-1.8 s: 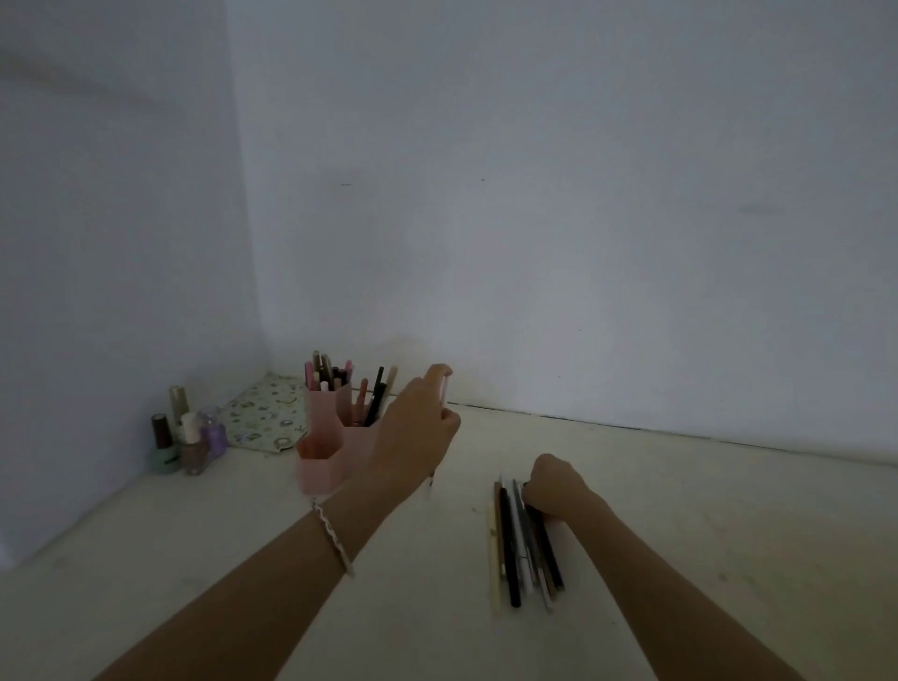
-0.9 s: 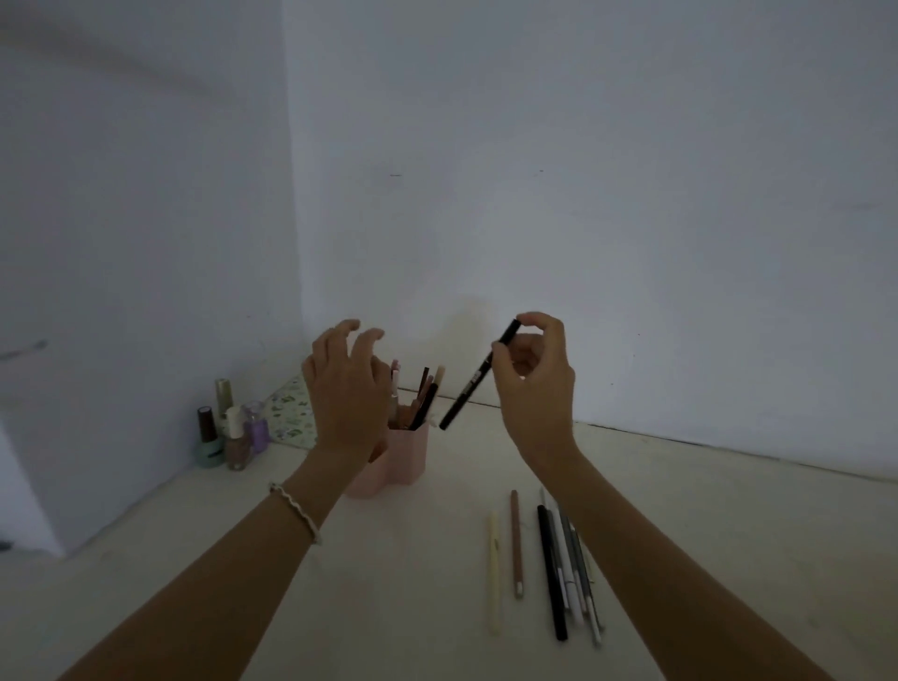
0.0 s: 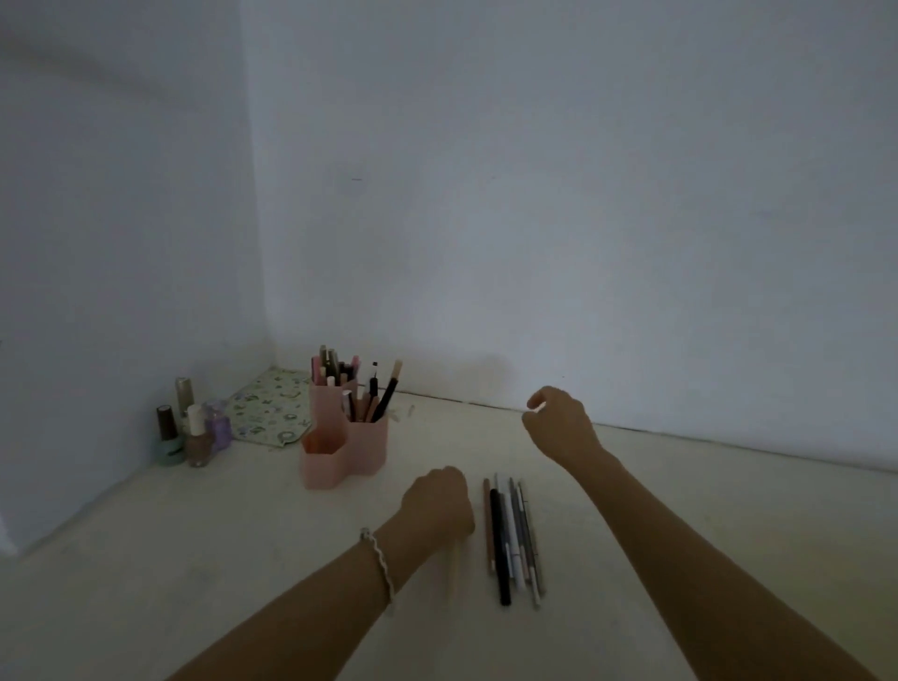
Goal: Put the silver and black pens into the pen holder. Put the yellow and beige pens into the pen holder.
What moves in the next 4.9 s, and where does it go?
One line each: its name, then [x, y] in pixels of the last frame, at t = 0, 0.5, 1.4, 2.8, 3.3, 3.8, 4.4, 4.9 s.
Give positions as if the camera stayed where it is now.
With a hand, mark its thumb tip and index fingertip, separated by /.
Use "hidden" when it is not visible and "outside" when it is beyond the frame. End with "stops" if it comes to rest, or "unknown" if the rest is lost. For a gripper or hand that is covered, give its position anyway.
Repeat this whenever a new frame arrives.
pale yellow pen: [455, 549] [440, 395] hidden hidden hidden hidden hidden hidden
beige pen: [532, 539] [540, 542] [450, 353] hidden hidden hidden hidden hidden
brown pen: [488, 527] [488, 527] [488, 527] [484, 519] [400, 359] hidden hidden hidden
slim gray pen: [528, 550] [528, 550] [528, 550] [528, 550] [538, 528] [449, 379] hidden hidden
left hand: [456, 517]/[454, 499] [440, 368]/[439, 325] [359, 364]/[362, 360] [494, 485]/[473, 464] [389, 333]/[382, 299] [345, 366]/[350, 366] [364, 369]/[369, 355] [498, 509]/[487, 495]
right hand: [531, 416]/[532, 412] [529, 485]/[531, 487] [487, 321]/[498, 301] [543, 425]/[532, 418] [526, 482]/[540, 476] [475, 347]/[474, 328] [401, 369]/[408, 341] [549, 426]/[539, 410]

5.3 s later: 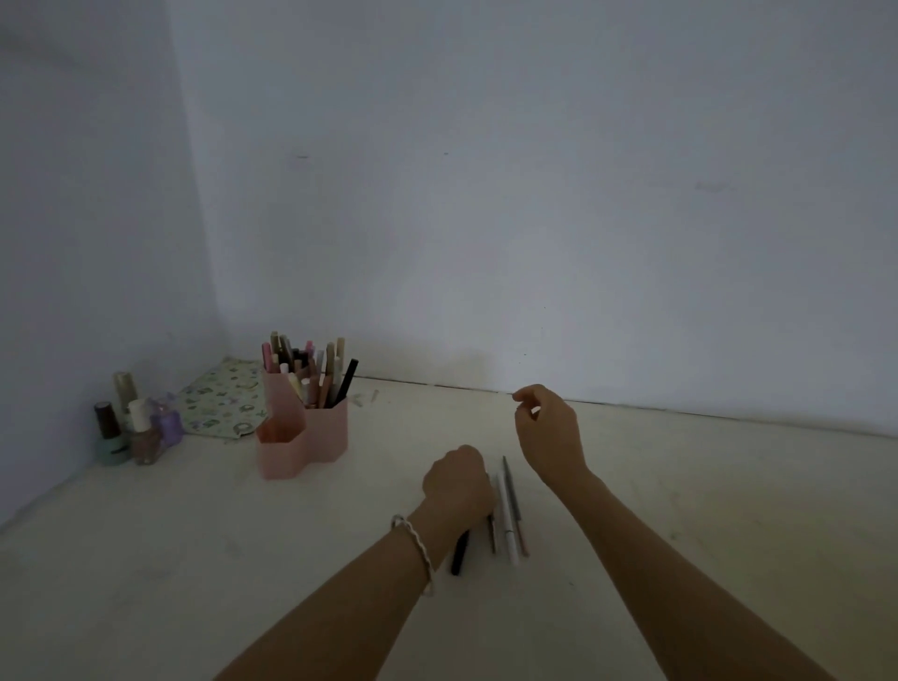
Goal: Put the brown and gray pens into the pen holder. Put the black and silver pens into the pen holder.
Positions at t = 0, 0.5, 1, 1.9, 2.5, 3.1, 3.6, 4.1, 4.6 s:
thick black pen: [466, 528] [415, 420] [389, 419] [291, 328] hidden hidden hidden hidden hidden
thin silver pen: [515, 506] [515, 506] [514, 500] [447, 408] [334, 320] hidden hidden hidden hidden
gray pen with silver ends: [491, 518] [491, 518] [491, 518] [491, 518] [491, 518] [491, 518] [457, 440] [314, 328] hidden
white pen: [508, 520] [508, 520] [508, 520] [508, 520] [508, 520] [508, 520] [508, 520] [435, 421] [379, 374]
left hand: [477, 489]/[473, 474] [427, 393]/[422, 351] [407, 392]/[405, 346] [298, 312]/[274, 264] [283, 343]/[286, 322] [416, 412]/[417, 404] [472, 426]/[455, 388] [341, 331]/[293, 258] [322, 356]/[328, 324]
right hand: [527, 408]/[514, 399] [512, 474]/[521, 472] [497, 471]/[511, 475] [468, 381]/[471, 358] [392, 316]/[413, 279] [448, 356]/[448, 326] [517, 426]/[519, 415] [450, 392]/[450, 379] [427, 355]/[425, 330]

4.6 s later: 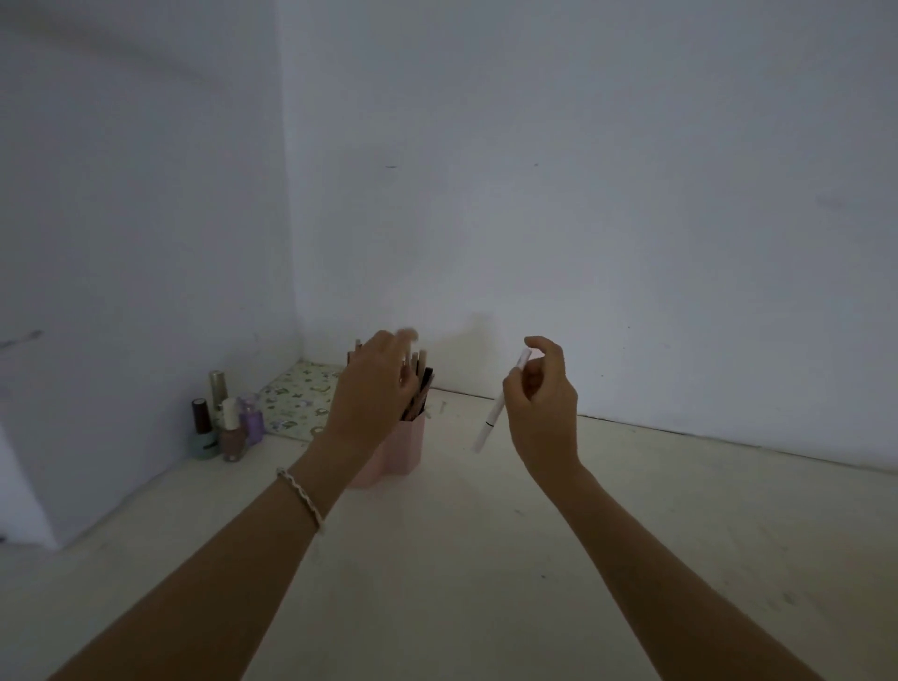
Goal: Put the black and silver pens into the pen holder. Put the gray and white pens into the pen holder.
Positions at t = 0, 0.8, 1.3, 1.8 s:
pink pen holder: [390, 445] [390, 445] [397, 393] [401, 376]
left hand: [407, 367]/[415, 335] [353, 373]/[335, 349] [398, 404]/[379, 390] [397, 389]/[382, 377]
right hand: [517, 374]/[518, 348] [420, 385]/[428, 353] [416, 416]/[422, 410] [416, 400]/[423, 399]

